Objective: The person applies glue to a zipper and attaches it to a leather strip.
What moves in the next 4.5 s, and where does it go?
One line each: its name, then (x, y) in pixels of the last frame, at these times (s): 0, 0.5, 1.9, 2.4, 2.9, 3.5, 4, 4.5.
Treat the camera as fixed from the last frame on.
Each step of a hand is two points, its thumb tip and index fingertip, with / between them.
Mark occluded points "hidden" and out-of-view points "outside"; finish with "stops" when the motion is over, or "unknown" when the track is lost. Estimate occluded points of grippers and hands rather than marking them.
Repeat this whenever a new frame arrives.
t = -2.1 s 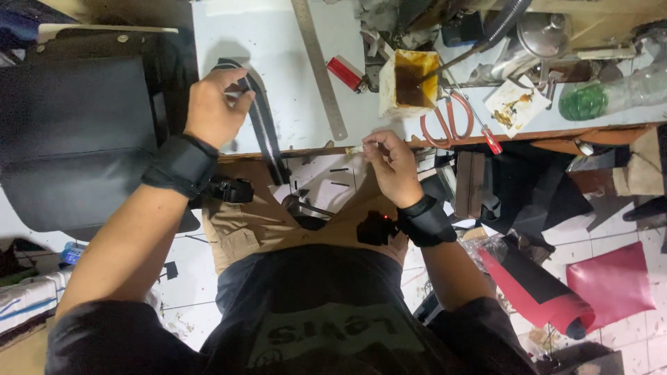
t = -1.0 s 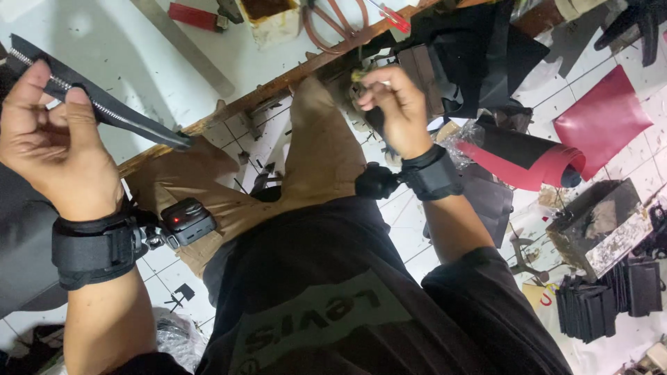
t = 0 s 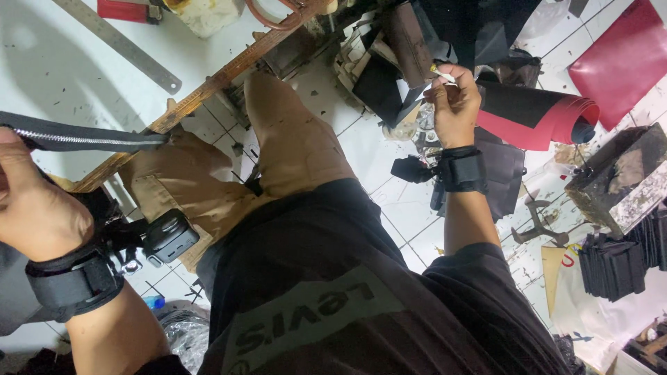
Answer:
black zipper with metal teeth: (73, 138) (66, 149) (89, 155) (36, 189) outside outside outside (70, 150)
small white glue applicator: (443, 74) (441, 94) (430, 99) (422, 62) (370, 30) (224, 65) (64, 88) (98, 98)
left hand: (8, 141)/(28, 137) outside/(16, 142) (58, 151)/(45, 150) (4, 179)/outside outside outside outside outside
right hand: (435, 80)/(439, 70) (434, 98)/(438, 91) (426, 105)/(430, 94) (417, 73)/(420, 58) (367, 46)/(367, 29) (230, 82)/(218, 64) (113, 167)/(49, 76) (138, 150)/(81, 88)

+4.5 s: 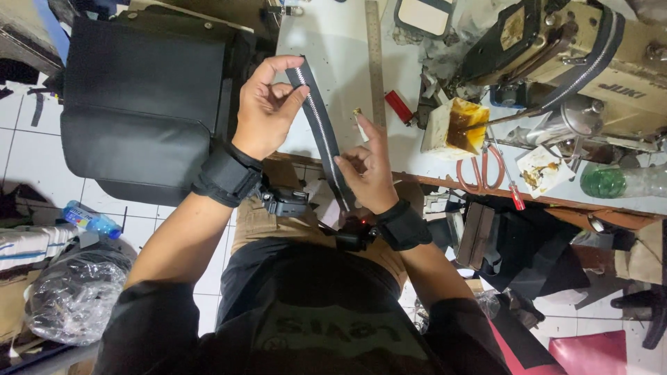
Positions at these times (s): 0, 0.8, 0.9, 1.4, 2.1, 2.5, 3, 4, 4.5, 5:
black zipper with metal teeth: (322, 131) (317, 140) (317, 140) (309, 145) (318, 142) (323, 144) (319, 148) (317, 145) (318, 147) (343, 119)
small white glue applicator: (361, 124) (357, 128) (356, 127) (340, 133) (350, 135) (350, 135) (341, 137) (360, 134) (360, 134) (378, 128)
left hand: (306, 92)/(302, 62) (291, 105)/(286, 79) (290, 107)/(285, 80) (285, 107)/(277, 82) (294, 107)/(291, 89) (308, 116)/(299, 89) (317, 136)/(299, 99) (316, 149)/(309, 94) (318, 143)/(320, 112) (339, 101)/(345, 85)
right hand: (339, 159)/(363, 115) (341, 163)/(358, 118) (342, 163)/(357, 118) (331, 169)/(336, 125) (338, 171)/(348, 129) (339, 173)/(349, 131) (332, 175)/(339, 133) (350, 165)/(357, 133) (349, 169)/(358, 132) (346, 163)/(379, 120)

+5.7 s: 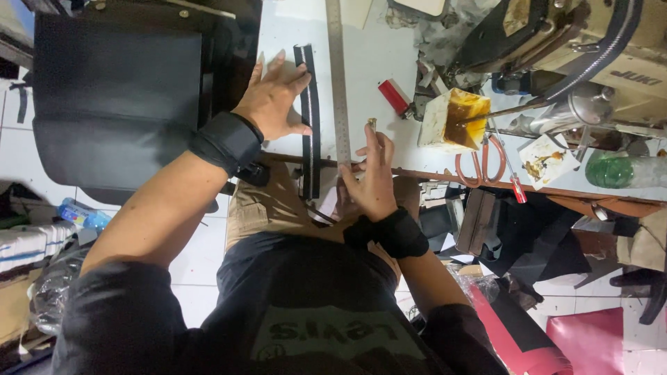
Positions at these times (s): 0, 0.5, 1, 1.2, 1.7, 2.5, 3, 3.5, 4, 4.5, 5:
small white glue applicator: (372, 128) (373, 131) (476, 115) (476, 112) (468, 111) (478, 120) (478, 97) (325, 54) (313, 48) stops
steel ruler: (339, 81) (339, 89) (347, 98) stops
left hand: (310, 134)/(306, 74) (310, 150)/(303, 74) (307, 147)/(299, 82) (309, 148)/(299, 84) (309, 148)/(298, 83) (307, 135)/(296, 69) (306, 135)/(297, 67) (310, 143)/(297, 68) stops
right hand: (342, 167)/(369, 124) (354, 164)/(375, 127) (475, 118)/(488, 104) (479, 116)/(481, 103) (473, 110)/(475, 98) (484, 116)/(482, 101) (491, 92)/(482, 78) (330, 48)/(323, 43) (316, 40)/(311, 36) (318, 39)/(317, 45) (318, 42)/(320, 51)

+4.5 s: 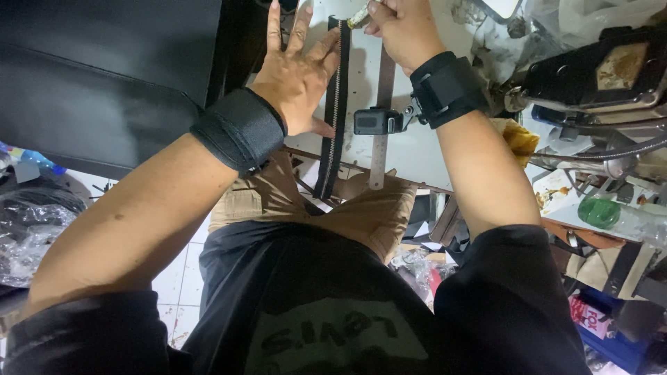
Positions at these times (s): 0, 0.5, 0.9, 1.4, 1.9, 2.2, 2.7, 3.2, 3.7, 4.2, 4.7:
small white glue applicator: (361, 16) (359, 19) (361, 27) (360, 36) (362, 43) (363, 49) (366, 45) (367, 46) (364, 53) (366, 70) (546, 139)
left hand: (328, 134)/(334, 43) (326, 134)/(338, 41) (326, 131)/(339, 41) (327, 132)/(341, 40) (327, 129)/(343, 37) (327, 126)/(343, 37) (330, 127)/(345, 39) (329, 125)/(344, 34) (325, 125)/(340, 34) (326, 121)/(344, 32) (338, 125)/(349, 33)
right hand: (370, 6)/(365, 12) (369, 9)/(366, 21) (371, 16)/(369, 22) (368, 21)/(369, 29) (367, 34)/(366, 38) (369, 38)/(366, 35) (370, 38)/(373, 37) (369, 40)/(370, 37) (367, 47)/(366, 44) (372, 66)/(366, 59) (553, 140)/(555, 141)

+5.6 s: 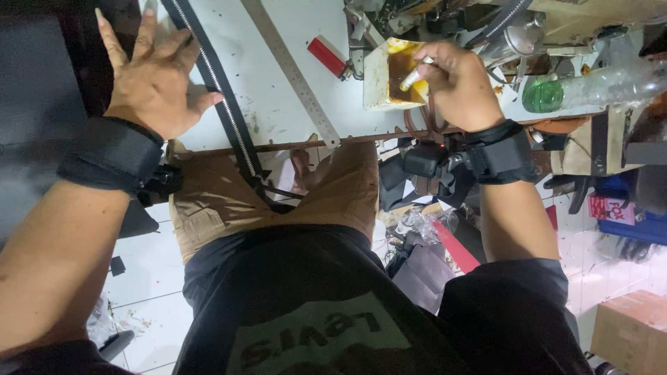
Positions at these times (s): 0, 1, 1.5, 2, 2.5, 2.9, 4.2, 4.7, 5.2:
small white glue applicator: (416, 74) (226, 18) (226, 17) (231, 26) (230, 31) (229, 36) hidden (220, 29) (222, 43)
left hand: (216, 95)/(192, 35) (228, 99)/(210, 52) (225, 101)/(210, 51) (222, 99)/(207, 48) (223, 95)/(206, 49) (224, 94)/(203, 45) (223, 101)/(208, 52) (223, 101)/(207, 48) (221, 91)/(201, 49)
right hand: (424, 70)/(418, 59) (230, 9)/(224, 4) (234, 7)/(233, 12) (247, 16)/(247, 24) unknown

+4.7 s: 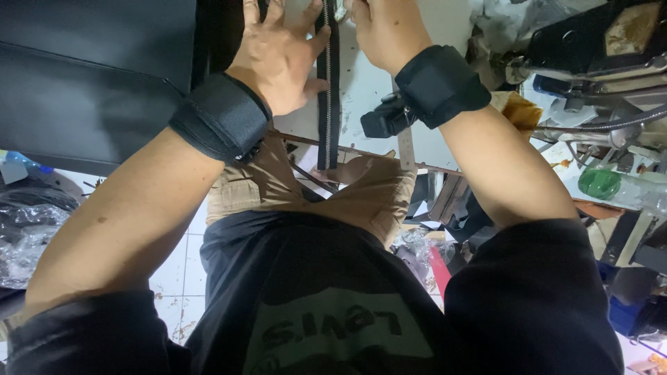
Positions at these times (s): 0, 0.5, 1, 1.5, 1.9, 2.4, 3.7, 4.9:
black zipper with metal teeth: (328, 66) (330, 67) (332, 60) (328, 55) (330, 40) (327, 37) (332, 47) (330, 51)
small white glue applicator: (343, 11) (347, 30) (351, 54) (535, 110) (515, 118) (520, 130) (348, 10) (348, 51)
left hand: (315, 83)/(323, 26) (318, 74)/(318, 25) (321, 72)/(325, 21) (327, 63)/outside (324, 97)/(317, 34) (322, 97)/(316, 27) (324, 108)/(324, 42) (319, 100)/(323, 47)
right hand: (352, 2)/(353, 8) (356, 22)/(348, 20) (361, 49)/(350, 40) (542, 114)/(541, 112) (522, 115)/(521, 108) (529, 128)/(522, 119) (356, 0)/(351, 5) (357, 45)/(348, 40)

